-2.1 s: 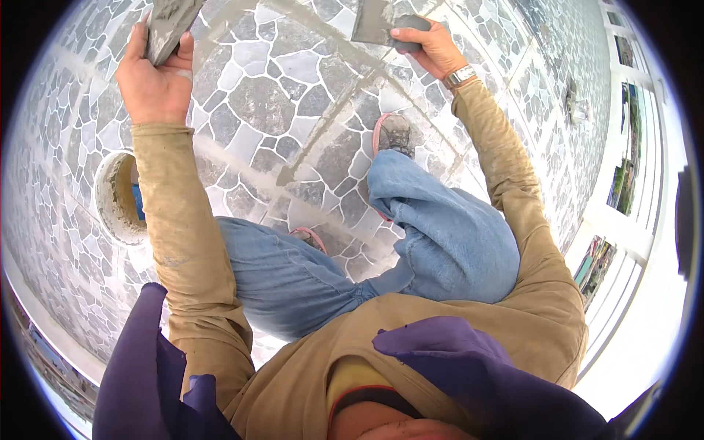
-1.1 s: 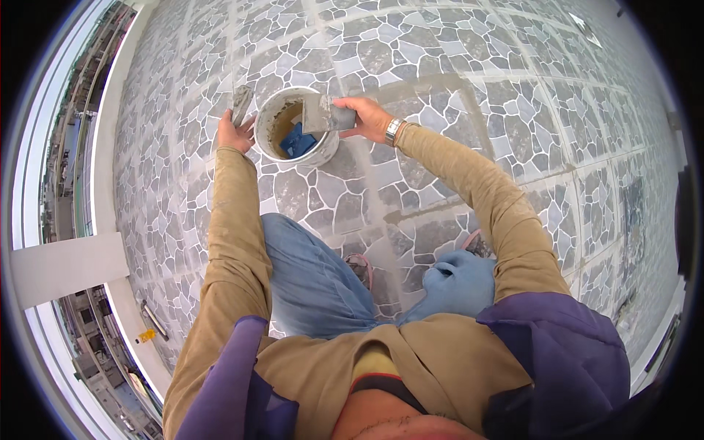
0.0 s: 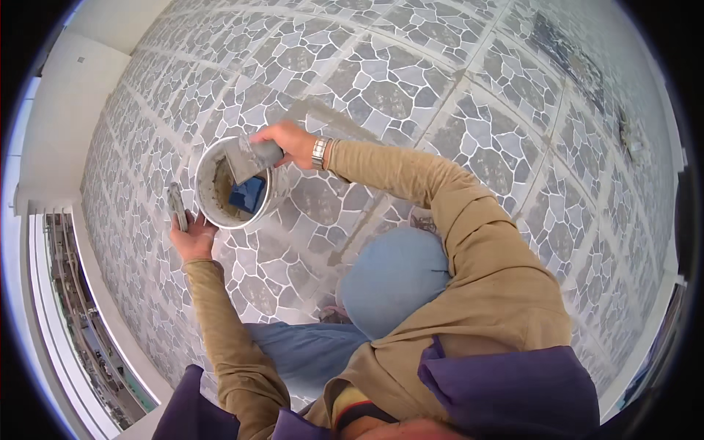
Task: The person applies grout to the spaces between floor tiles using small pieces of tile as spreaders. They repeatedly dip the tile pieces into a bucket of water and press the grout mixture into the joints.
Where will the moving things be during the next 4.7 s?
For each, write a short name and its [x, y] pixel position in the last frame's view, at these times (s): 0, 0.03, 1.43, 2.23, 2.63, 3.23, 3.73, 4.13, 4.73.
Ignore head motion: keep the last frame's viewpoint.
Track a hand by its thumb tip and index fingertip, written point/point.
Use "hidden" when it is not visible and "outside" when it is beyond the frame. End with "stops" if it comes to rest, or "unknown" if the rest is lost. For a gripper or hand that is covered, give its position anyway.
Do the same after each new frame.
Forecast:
grout-covered gray spreader: [177, 206] [186, 199] [413, 66] [225, 45] [182, 91] [182, 90] [201, 99] [192, 93] [222, 94]
flat spreader with dark rounded grip: [252, 157] [264, 150] [588, 93] outside [194, 76] [209, 82] [216, 54] [224, 79] [223, 43]
white plastic bucket: [236, 183] [249, 174] [421, 95] stops
left hand: [176, 212]/[185, 209] [184, 206]/[194, 204] [384, 61]/[403, 64] [215, 57]/[225, 48] [175, 104]/[181, 94] [181, 99]/[178, 87] [196, 108]/[194, 98] [177, 101]/[181, 95] [207, 100]/[217, 98]
right hand: [250, 136]/[249, 143] [266, 128]/[263, 134] [598, 92]/[594, 91] outside [192, 68]/[199, 71] [212, 69]/[209, 76] [224, 43]/[217, 51] [227, 64]/[226, 72] [227, 40]/[226, 41]

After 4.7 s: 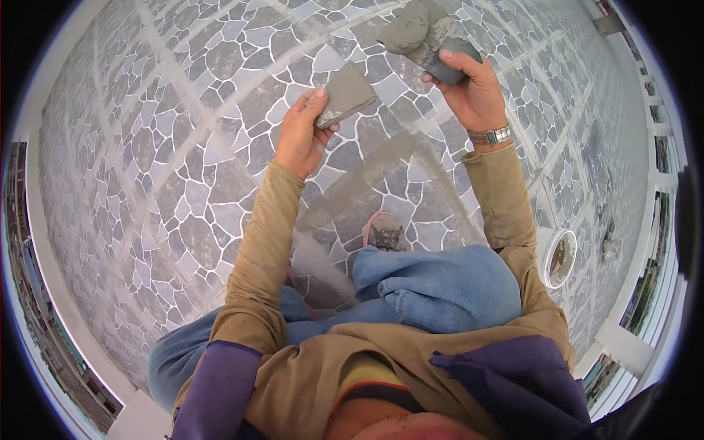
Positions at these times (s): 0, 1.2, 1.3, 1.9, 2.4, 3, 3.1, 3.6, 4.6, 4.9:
grout-covered gray spreader: [344, 95] [344, 82] [340, 81] [327, 82] [350, 93] [244, 137] [247, 140] [246, 150] [204, 135] [162, 158]
flat spreader with dark rounded grip: [430, 41] [387, 62] [390, 67] [399, 75] [420, 31] [380, 39] [370, 54] [367, 68] [342, 122] [368, 57]
left hand: [314, 92]/[328, 93] [312, 84]/[332, 77] [306, 84]/[325, 76] [308, 84]/[309, 67] [328, 87]/[334, 78] [222, 118]/[235, 116] [228, 125]/[240, 123] [227, 128]/[241, 126] [187, 119]/[202, 120] [146, 147]/[160, 143]
right hand: [446, 49]/[433, 41] [392, 84]/[388, 51] [393, 82]/[385, 52] [423, 61]/[420, 72] [436, 38]/[429, 38] [394, 50]/[385, 35] [385, 63]/[375, 48] [376, 83]/[370, 63] [354, 121]/[343, 114] [367, 53]/[367, 54]

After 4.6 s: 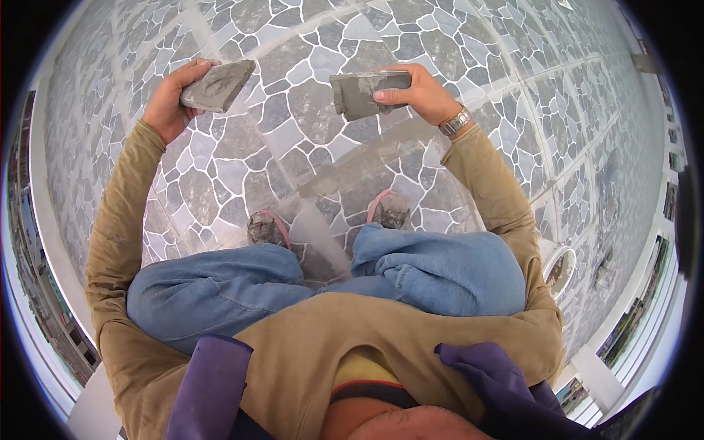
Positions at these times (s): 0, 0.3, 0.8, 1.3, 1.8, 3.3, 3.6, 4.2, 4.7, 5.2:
grout-covered gray spreader: [219, 86] [171, 106] [144, 113] [162, 95] [164, 87] [190, 88] [158, 121] [155, 168] [193, 121] [185, 123]
flat spreader with dark rounded grip: [368, 92] [404, 33] [373, 17] [356, 17] [351, 17] [366, 28] [393, 22] [358, 17] [397, 44] [385, 27]
left hand: [204, 67]/[219, 69] [155, 93]/[171, 90] [127, 103]/[142, 96] [148, 84]/[163, 79] [151, 73]/[165, 68] [174, 78]/[186, 74] [138, 112]/[152, 108] [134, 153]/[149, 146] [172, 97]/[190, 95] [165, 114]/[181, 109]
right hand: [381, 94]/[371, 85] [405, 29]/[404, 30] [369, 6]/[373, 9] [332, 30]/[334, 27] [359, 29]/[352, 22] [368, 48]/[371, 43] [393, 18]/[394, 10] [370, 21]/[363, 16] [405, 57]/[399, 49] [381, 41]/[380, 36]

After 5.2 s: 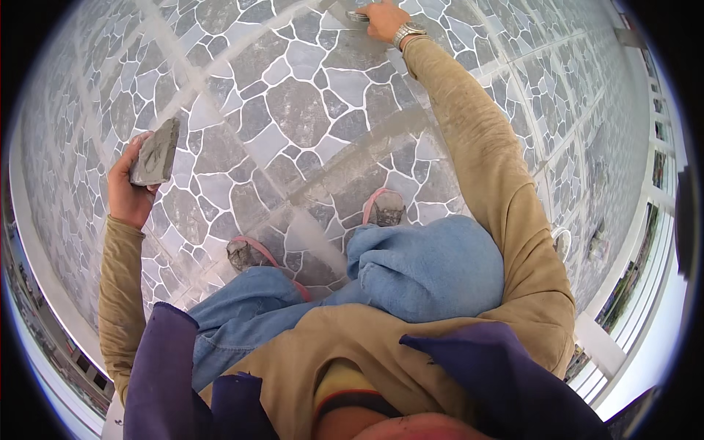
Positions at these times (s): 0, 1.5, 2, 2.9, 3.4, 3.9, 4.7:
grout-covered gray spreader: [155, 154] [194, 158] [189, 170] [199, 169] [212, 151] [173, 191] [187, 174]
flat spreader with dark rounded grip: [357, 15] [361, 71] [337, 71] [354, 91] [378, 92] [401, 94] [401, 85]
left hand: [133, 149]/[148, 139] [181, 143]/[195, 137] [175, 150]/[187, 141] [177, 157]/[191, 145] [194, 138]/[207, 132] [156, 179]/[166, 170] [168, 163]/[179, 153]
right hand: [355, 31]/[353, 26] [372, 77]/[374, 68] [354, 80]/[352, 71] [365, 102]/[371, 91] [366, 43]/[358, 34] [419, 91]/[395, 85] [415, 86]/[404, 78]

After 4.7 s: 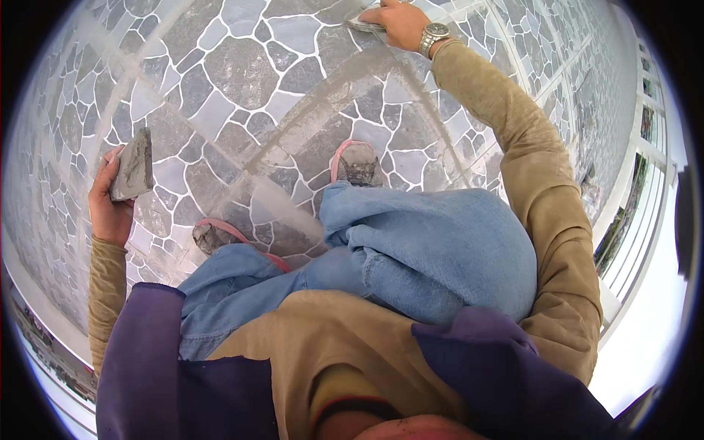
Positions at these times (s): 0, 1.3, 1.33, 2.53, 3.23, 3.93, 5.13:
grout-covered gray spreader: [133, 166] [137, 169] [137, 174] [137, 160] [269, 77] [320, 77] [161, 107]
flat spreader with dark rounded grip: [366, 24] [370, 66] [372, 67] [390, 61] [357, 63] [373, 99] [398, 74]
left hand: [110, 161]/[121, 145] [113, 167]/[127, 147] [113, 168]/[127, 149] [116, 154]/[130, 135] [241, 62]/[255, 63] [319, 56]/[317, 57] [141, 96]/[156, 87]
right hand: [384, 24]/[371, 17] [384, 75]/[372, 58] [390, 72]/[380, 55] [417, 72]/[390, 55] [372, 99]/[378, 49] [405, 132]/[372, 101] [417, 86]/[406, 73]

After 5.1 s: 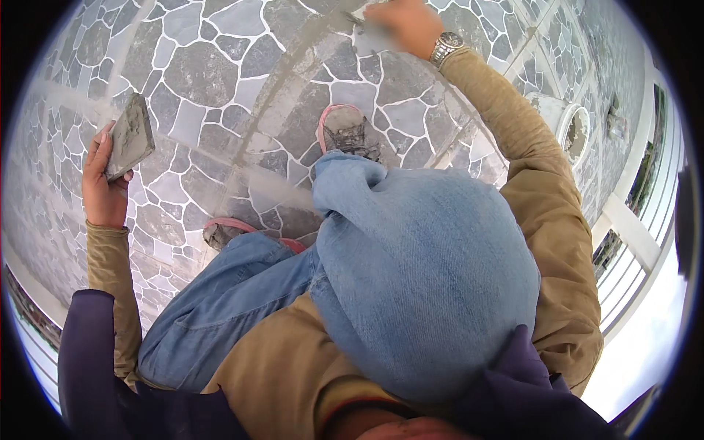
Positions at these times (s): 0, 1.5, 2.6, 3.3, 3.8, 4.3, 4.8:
grout-covered gray spreader: [130, 136] [177, 117] hidden hidden hidden hidden hidden
flat spreader with dark rounded grip: [366, 22] [463, 43] hidden hidden hidden hidden hidden
left hand: [107, 136]/[120, 121] [152, 113]/[169, 97] unknown
right hand: [393, 29]/[375, 19] [466, 67]/[456, 39] unknown

